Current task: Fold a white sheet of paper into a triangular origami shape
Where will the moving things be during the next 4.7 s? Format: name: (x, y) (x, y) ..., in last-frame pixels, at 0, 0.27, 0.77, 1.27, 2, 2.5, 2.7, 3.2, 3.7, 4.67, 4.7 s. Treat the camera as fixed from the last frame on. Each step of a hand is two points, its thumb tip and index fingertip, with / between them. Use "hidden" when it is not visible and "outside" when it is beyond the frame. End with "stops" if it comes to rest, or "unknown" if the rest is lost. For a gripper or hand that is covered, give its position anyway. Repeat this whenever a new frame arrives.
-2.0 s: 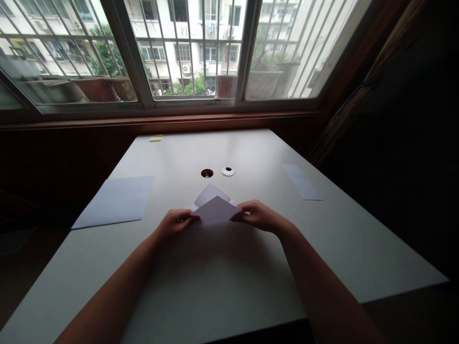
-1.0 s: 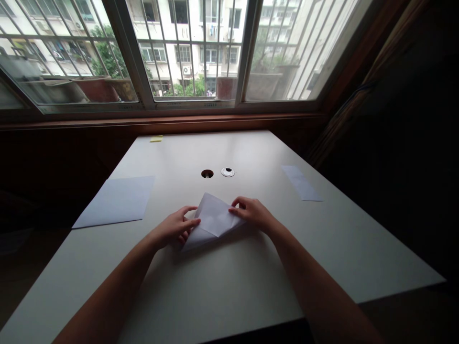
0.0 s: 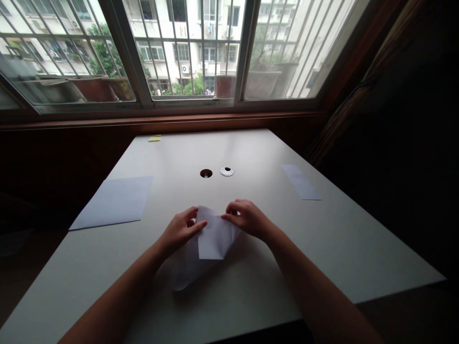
white origami paper: (208, 243) (207, 241) (204, 204) (213, 210) (224, 214) (221, 203) (211, 199) (209, 197) (209, 199) (215, 213) (215, 214)
left hand: (207, 223)/(208, 214) (203, 218)/(204, 221) (186, 201)/(188, 201) (196, 208)/(199, 204) (197, 210)/(207, 208) (188, 205)/(193, 202) (181, 201)/(186, 198) (186, 203)/(195, 201) (177, 215)/(191, 203) (198, 235)/(208, 232) (198, 235)/(208, 233)
right hand: (223, 217)/(228, 218) (224, 213)/(226, 213) (230, 198)/(233, 185) (227, 198)/(222, 190) (233, 194)/(228, 189) unknown

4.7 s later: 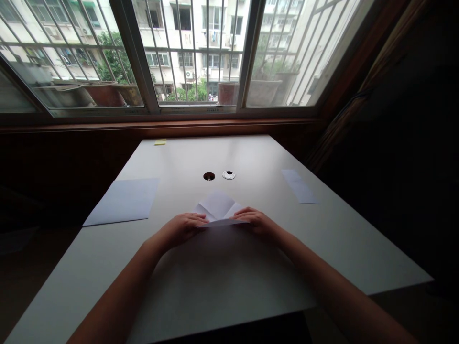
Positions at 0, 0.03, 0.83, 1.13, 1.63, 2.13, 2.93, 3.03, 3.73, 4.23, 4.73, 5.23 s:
white origami paper: (218, 211) (218, 212) (217, 222) (214, 224) (210, 229) (207, 231) (211, 231) (210, 231) (207, 234) stops
left hand: (203, 230)/(212, 228) (204, 230)/(212, 229) (200, 234)/(197, 243) (202, 228)/(195, 236) (204, 224)/(200, 219) (202, 206)/(212, 202) (195, 218)/(202, 209) (192, 219)/(200, 211) (183, 222)/(194, 218) stops
right hand: (239, 226)/(232, 225) (240, 225)/(234, 225) (236, 221)/(237, 207) (228, 219)/(227, 202) (218, 226)/(213, 217) (218, 228)/(213, 216) (213, 239)/(205, 224) (213, 239)/(204, 223) (212, 243)/(203, 228) (211, 245)/(201, 231) unknown

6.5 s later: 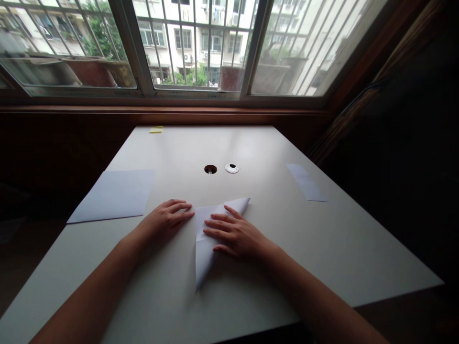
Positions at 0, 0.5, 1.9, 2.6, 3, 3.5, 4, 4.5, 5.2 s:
left hand: (183, 219)/(196, 214) (183, 219)/(196, 215) (186, 228)/(196, 226) (185, 222)/(196, 214) (184, 220)/(196, 215) (184, 222)/(195, 221) (185, 222)/(196, 221) (185, 222)/(196, 221) (189, 225)/(201, 215)

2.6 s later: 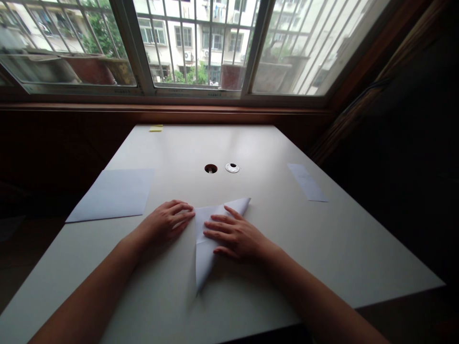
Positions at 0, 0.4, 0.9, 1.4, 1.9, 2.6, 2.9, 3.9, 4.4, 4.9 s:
white origami paper: (211, 239) (211, 239) (211, 239) (211, 239) (211, 239) (211, 239) (211, 239) (209, 237) (287, 210) (242, 206)
left hand: (186, 222)/(197, 215) (185, 221)/(196, 215) (185, 223)/(196, 221) (185, 223)/(197, 221) (185, 223)/(197, 221) (189, 225)/(202, 215) (188, 225)/(201, 216) (189, 229)/(202, 219) (181, 213)/(185, 195) (183, 210)/(186, 197)

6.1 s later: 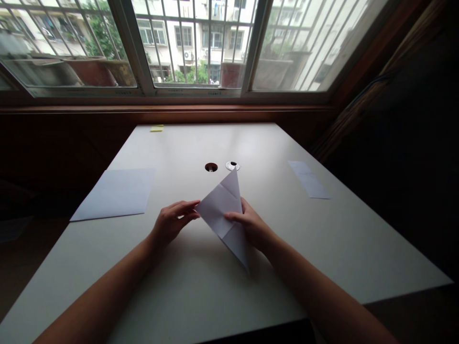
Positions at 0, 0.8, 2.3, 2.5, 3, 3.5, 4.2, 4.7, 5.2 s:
white origami paper: (225, 215) (226, 215) (225, 214) (225, 214) (225, 215) (221, 209) (219, 203) (215, 205) (203, 191)
left hand: (197, 217)/(200, 202) (197, 216)/(200, 204) (193, 214)/(196, 207) (193, 214)/(196, 207) (192, 216)/(198, 210) (191, 218)/(195, 215) (193, 219)/(193, 215) (199, 214)/(198, 218) (189, 203)/(188, 204)
right hand: (227, 214)/(227, 199) (226, 216)/(227, 198) (226, 217)/(226, 199) (226, 217)/(226, 199) (225, 219)/(226, 199) (226, 218)/(226, 197) (225, 223)/(227, 195) (222, 226)/(225, 195) (233, 208)/(228, 198)

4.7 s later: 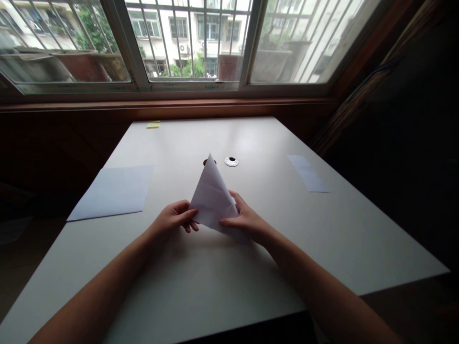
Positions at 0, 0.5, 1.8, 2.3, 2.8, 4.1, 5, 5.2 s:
white origami paper: (214, 201) (201, 187) (208, 197) (217, 210) (215, 205) (206, 196) (226, 238) (227, 238)
left hand: (197, 211)/(196, 214) (187, 199)/(186, 201) (192, 208)/(192, 209) (200, 217)/(199, 219) (197, 211)/(196, 213) (189, 206)/(186, 208) (205, 233)/(200, 235) (205, 235)/(200, 235)
right hand: (221, 222)/(223, 191) (232, 204)/(227, 193) (229, 210)/(223, 195) (224, 214)/(223, 198) (226, 210)/(226, 191) (237, 215)/(232, 191) (227, 220)/(222, 192) (232, 208)/(231, 186)

